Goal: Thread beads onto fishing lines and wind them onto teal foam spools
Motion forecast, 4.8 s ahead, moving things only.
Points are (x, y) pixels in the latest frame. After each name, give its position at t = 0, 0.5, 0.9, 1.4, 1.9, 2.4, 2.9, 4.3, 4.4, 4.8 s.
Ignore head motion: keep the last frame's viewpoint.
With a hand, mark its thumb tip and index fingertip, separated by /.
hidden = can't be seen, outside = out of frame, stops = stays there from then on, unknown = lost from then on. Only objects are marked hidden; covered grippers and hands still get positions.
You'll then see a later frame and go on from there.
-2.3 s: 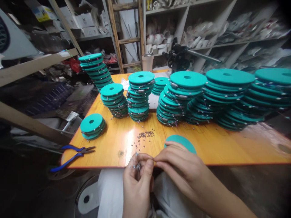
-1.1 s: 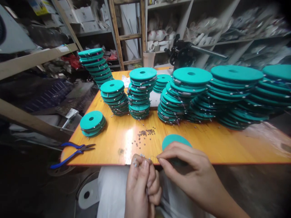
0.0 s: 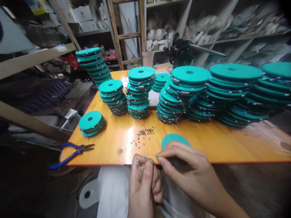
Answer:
teal foam spool: (176, 147) (176, 147) (176, 147) (176, 147) (175, 151) (118, 98) (108, 83) stops
teal foam spool: (90, 120) (90, 120) (90, 120) (90, 120) (90, 120) (90, 120) (87, 122) (173, 161) (178, 155) (180, 149)
bunch of small beads on threading wires: (141, 165) (138, 161) (141, 165) (130, 166) (98, 169) (85, 178) (72, 182) (124, 173) (132, 167) (137, 163)
left hand: (151, 160)/(145, 170) (149, 156)/(142, 170) (151, 160)/(147, 171) (142, 161)/(139, 169) (111, 155)/(108, 163) (96, 168)/(98, 173) (83, 175)/(93, 174) (142, 162)/(141, 169) (147, 158)/(146, 166) (153, 156)/(149, 161)
right hand: (160, 157)/(160, 165) (162, 158)/(161, 166) (159, 157)/(157, 164) (159, 164)/(161, 172) (168, 165)/(166, 157) (117, 113)/(118, 105) (93, 119)/(90, 122) (183, 176)/(174, 162) (192, 166)/(179, 156) (174, 167)/(160, 155)

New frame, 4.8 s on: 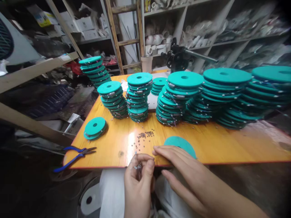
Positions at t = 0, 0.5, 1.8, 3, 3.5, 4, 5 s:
teal foam spool: (180, 150) (180, 150) (180, 150) (177, 151) (119, 97) (108, 83) (108, 83)
teal foam spool: (95, 126) (95, 126) (95, 126) (95, 126) (95, 126) (95, 126) (148, 164)
bunch of small beads on threading wires: (138, 165) (148, 167) (138, 167) (102, 165) (96, 175) (83, 178) (120, 177)
left hand: (153, 158)/(150, 163) (153, 164)/(153, 176) (147, 162)/(146, 172) (117, 156)/(111, 165) (105, 167)/(108, 176) (88, 169)/(95, 180) (132, 163)/(134, 168)
right hand: (172, 168)/(159, 157) (159, 161)/(157, 167) (163, 158)/(160, 164) (170, 162)/(167, 158) (118, 117)/(118, 105) (99, 117)/(93, 119) (153, 177)/(151, 171)

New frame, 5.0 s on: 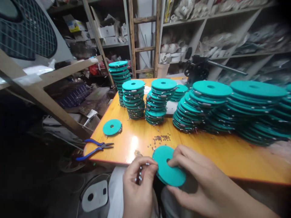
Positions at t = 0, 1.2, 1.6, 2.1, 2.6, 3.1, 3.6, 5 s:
teal foam spool: (169, 165) (198, 153) (198, 153) (198, 153) (198, 153) (198, 153) (197, 151) (132, 81)
bunch of small beads on threading wires: (140, 174) (166, 168) (165, 166) (160, 164) (160, 163) (161, 166) (127, 163) (83, 180)
left hand: (153, 162)/(153, 168) (173, 163)/(170, 174) (175, 162)/(169, 175) (173, 161)/(163, 174) (172, 160)/(164, 173) (170, 162)/(166, 175) (140, 156)/(134, 165) (97, 166)/(102, 168)
right hand: (173, 180)/(172, 173) (182, 161)/(179, 163) (183, 163)/(180, 168) (184, 162)/(181, 168) (184, 163)/(181, 167) (184, 165)/(181, 169) (191, 163)/(186, 159) (112, 138)/(115, 132)

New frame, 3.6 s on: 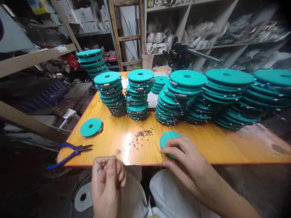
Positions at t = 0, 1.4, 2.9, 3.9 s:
teal foam spool: (174, 145) (105, 74) stops
teal foam spool: (91, 127) (84, 129) (170, 176) (81, 127)
bunch of small beads on threading wires: (101, 167) (47, 195) (132, 177) (73, 188)
left hand: (115, 157)/(110, 168) (63, 178)/(74, 176) (153, 161)/(150, 170) (88, 177)/(101, 176)
right hand: (168, 157)/(165, 153) (86, 141)/(92, 133) (177, 191)/(173, 181) (81, 138)/(87, 132)

